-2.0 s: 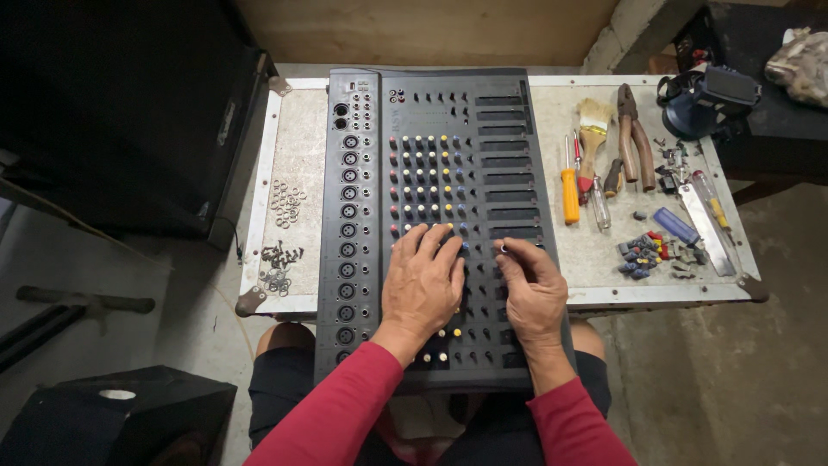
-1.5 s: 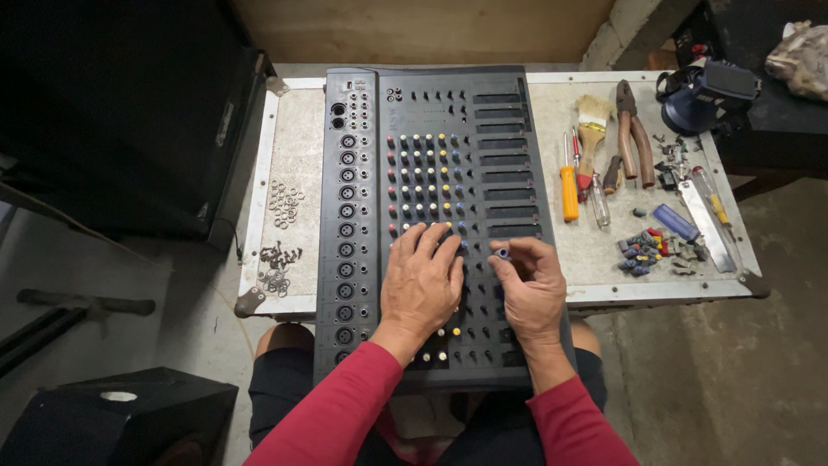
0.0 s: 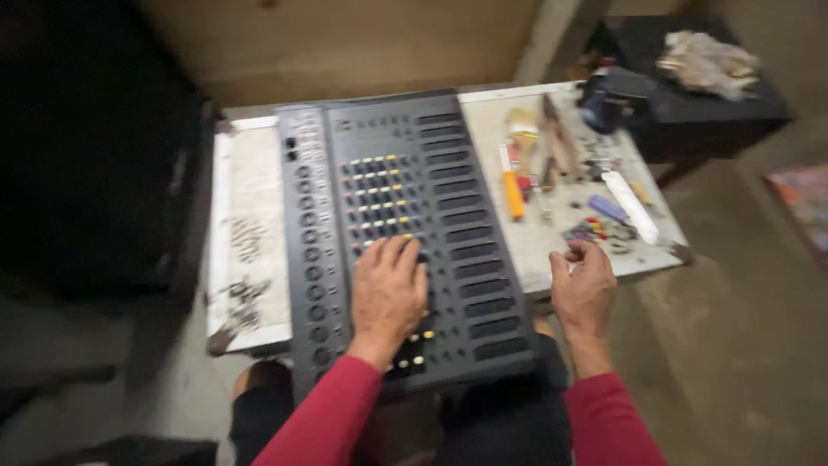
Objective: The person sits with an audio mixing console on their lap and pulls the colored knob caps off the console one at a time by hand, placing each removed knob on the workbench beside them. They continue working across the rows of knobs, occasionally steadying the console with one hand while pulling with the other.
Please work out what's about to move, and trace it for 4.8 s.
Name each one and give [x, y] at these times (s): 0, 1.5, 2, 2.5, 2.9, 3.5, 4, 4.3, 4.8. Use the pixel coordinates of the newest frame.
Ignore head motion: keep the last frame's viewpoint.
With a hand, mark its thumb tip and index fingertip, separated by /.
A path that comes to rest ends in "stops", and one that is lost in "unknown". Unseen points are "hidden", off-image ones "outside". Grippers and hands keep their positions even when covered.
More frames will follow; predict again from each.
blue-gray knob cap: hidden [435, 219] [439, 219] [440, 213] [438, 217] [434, 219] [435, 216] [459, 222] [586, 257]
left hand: [422, 267]/[415, 244] [403, 248]/[400, 227] [411, 254]/[407, 231] [407, 250]/[404, 226] [408, 249]/[406, 227] [406, 248]/[402, 227] [404, 247]/[401, 225] [409, 256]/[407, 232] [414, 262]/[413, 239]
right hand: [556, 256]/[573, 245] [433, 224]/[441, 218] [440, 228]/[443, 210] [443, 218]/[441, 206] [438, 224]/[441, 213] [432, 225]/[440, 221] [434, 224]/[442, 216] [460, 225]/[464, 219] [582, 257]/[586, 250]

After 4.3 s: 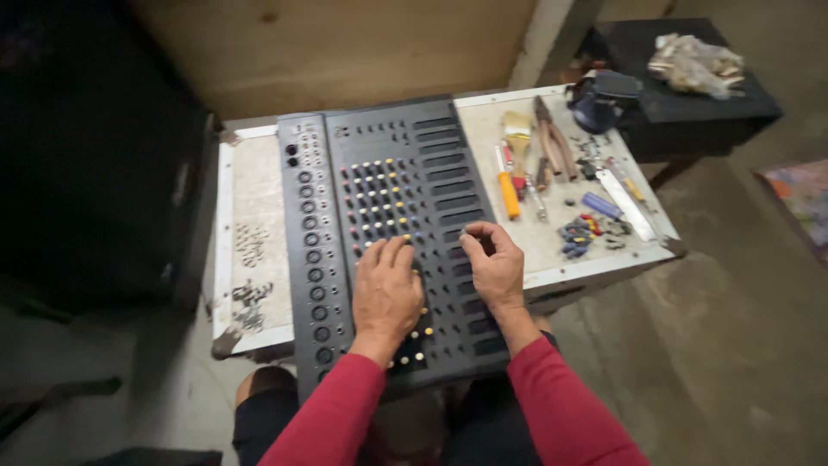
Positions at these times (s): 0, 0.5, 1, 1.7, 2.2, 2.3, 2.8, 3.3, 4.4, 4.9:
blue-gray knob cap: [463, 233] [600, 266] hidden hidden hidden hidden hidden hidden hidden hidden
blue-gray knob cap: hidden hidden [602, 267] [431, 248] [421, 246] [420, 246] [432, 248] stops
right hand: [465, 237]/[469, 230] [596, 266]/[600, 259] [593, 269]/[608, 256] [437, 253]/[437, 242] [427, 249]/[425, 242] [427, 251]/[423, 243] [435, 252]/[440, 242] [432, 252]/[438, 245] [433, 247]/[435, 236] [433, 247]/[435, 235]

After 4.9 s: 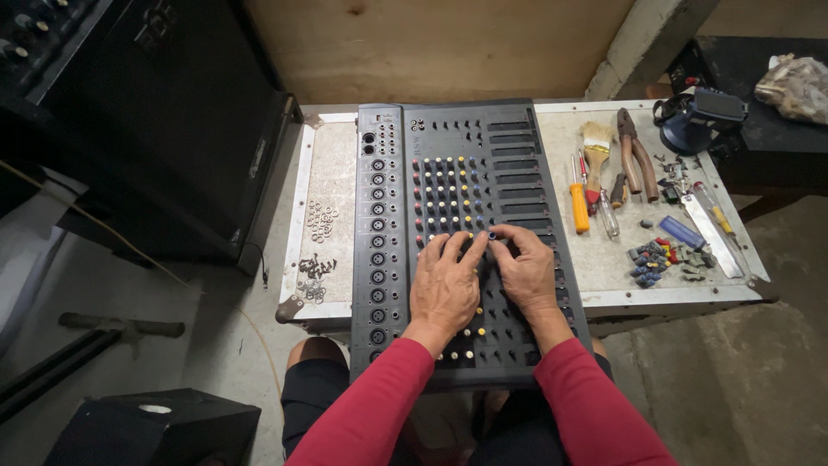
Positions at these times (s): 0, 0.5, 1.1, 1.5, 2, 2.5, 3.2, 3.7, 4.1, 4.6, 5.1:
blue-gray knob cap: [493, 237] [604, 258] hidden hidden hidden hidden hidden hidden hidden hidden hidden
blue-gray knob cap: hidden hidden hidden hidden [571, 242] [481, 206] [503, 222] [496, 224] stops
left hand: [471, 271]/[482, 233] [472, 273]/[484, 237] [471, 271]/[483, 243] [470, 268]/[480, 244] [471, 263]/[474, 230] stops
right hand: [492, 241]/[495, 230] [594, 259]/[608, 258] [637, 289]/[646, 283] [638, 283]/[649, 276] [568, 248]/[580, 239] [479, 212]/[482, 205] [503, 225]/[510, 220] [497, 230]/[501, 214] [492, 232]/[497, 220] [491, 232]/[503, 216] [492, 233]/[504, 214]

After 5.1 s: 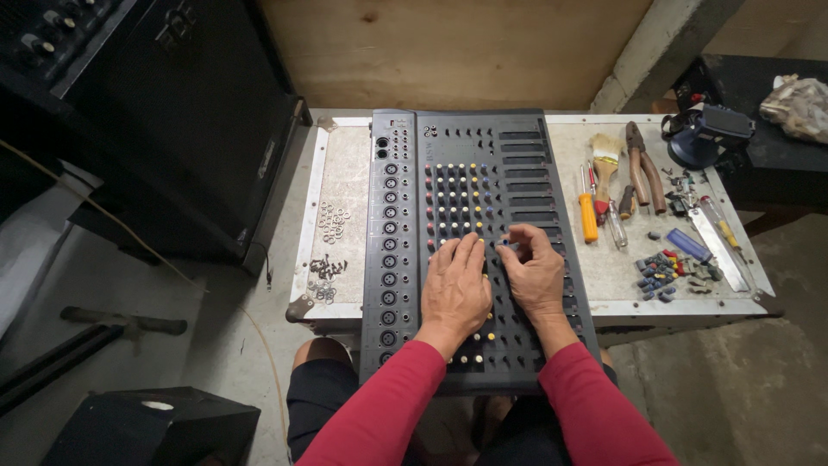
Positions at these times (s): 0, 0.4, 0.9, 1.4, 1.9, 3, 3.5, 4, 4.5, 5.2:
blue-gray knob cap: [505, 238] [512, 240] [658, 291] hidden hidden hidden hidden hidden hidden hidden
blue-gray knob cap: hidden hidden hidden hidden [669, 303] [482, 203] [494, 197] [493, 237] stops
right hand: [501, 247]/[514, 228] [510, 242]/[520, 234] [656, 295]/[665, 287] [647, 298]/[659, 286] [663, 303]/[677, 292] [487, 208]/[482, 201] [495, 198]/[496, 192] [493, 240]/[499, 232] [493, 238]/[495, 231] [491, 244]/[491, 233]

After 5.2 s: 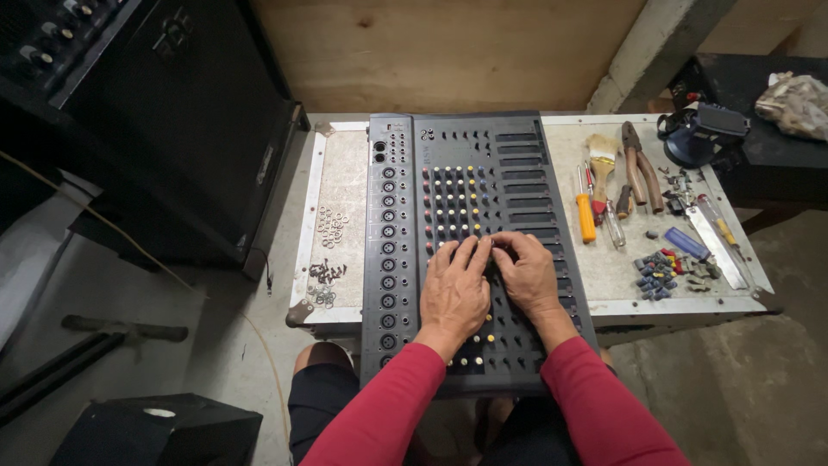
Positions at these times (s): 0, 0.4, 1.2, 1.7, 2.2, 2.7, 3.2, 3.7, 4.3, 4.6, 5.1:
blue-gray knob cap: [493, 243] [492, 247] [495, 243] [490, 242] [489, 242] [569, 256] [671, 298] hidden hidden hidden hidden
blue-gray knob cap: hidden hidden hidden hidden hidden hidden hidden [673, 292] [504, 199] [483, 186] [488, 181]
right hand: [495, 249]/[495, 238] [495, 250]/[497, 240] [497, 248]/[496, 237] [495, 248]/[499, 238] [495, 246]/[498, 237] [572, 263]/[580, 257] [667, 299]/[676, 294] [666, 295]/[678, 284] [505, 205]/[509, 192] [481, 195]/[483, 188] [487, 181]/[489, 175]

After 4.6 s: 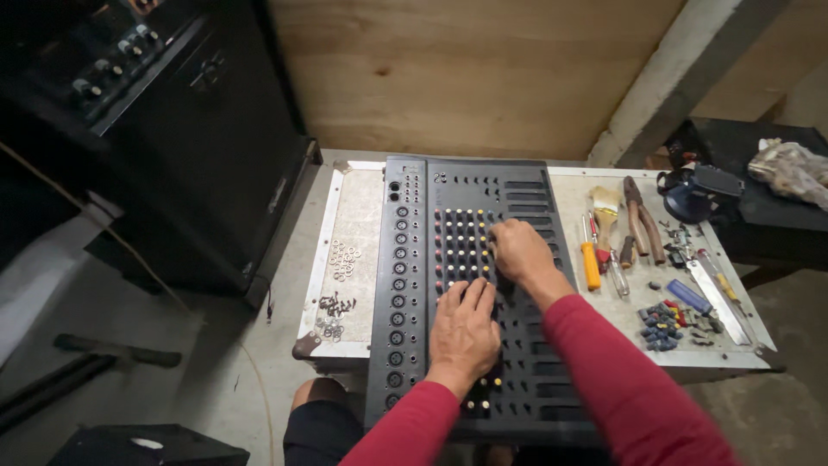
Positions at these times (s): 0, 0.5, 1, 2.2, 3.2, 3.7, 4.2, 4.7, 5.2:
blue-gray knob cap: [492, 234] [497, 230] [514, 242] [520, 241] [522, 240] [523, 240] [524, 238] [519, 239] [516, 239]
left hand: [492, 321]/[489, 286] [490, 320]/[488, 287] [489, 321]/[490, 285] [493, 228]/[495, 225] stops
right hand: [490, 243]/[492, 236] [496, 231]/[498, 225] [515, 242]/[520, 235] [522, 244]/[526, 238] [524, 243]/[527, 237] [524, 243]/[527, 238] [529, 242]/[530, 235] [525, 243]/[524, 235] [523, 243]/[522, 235]

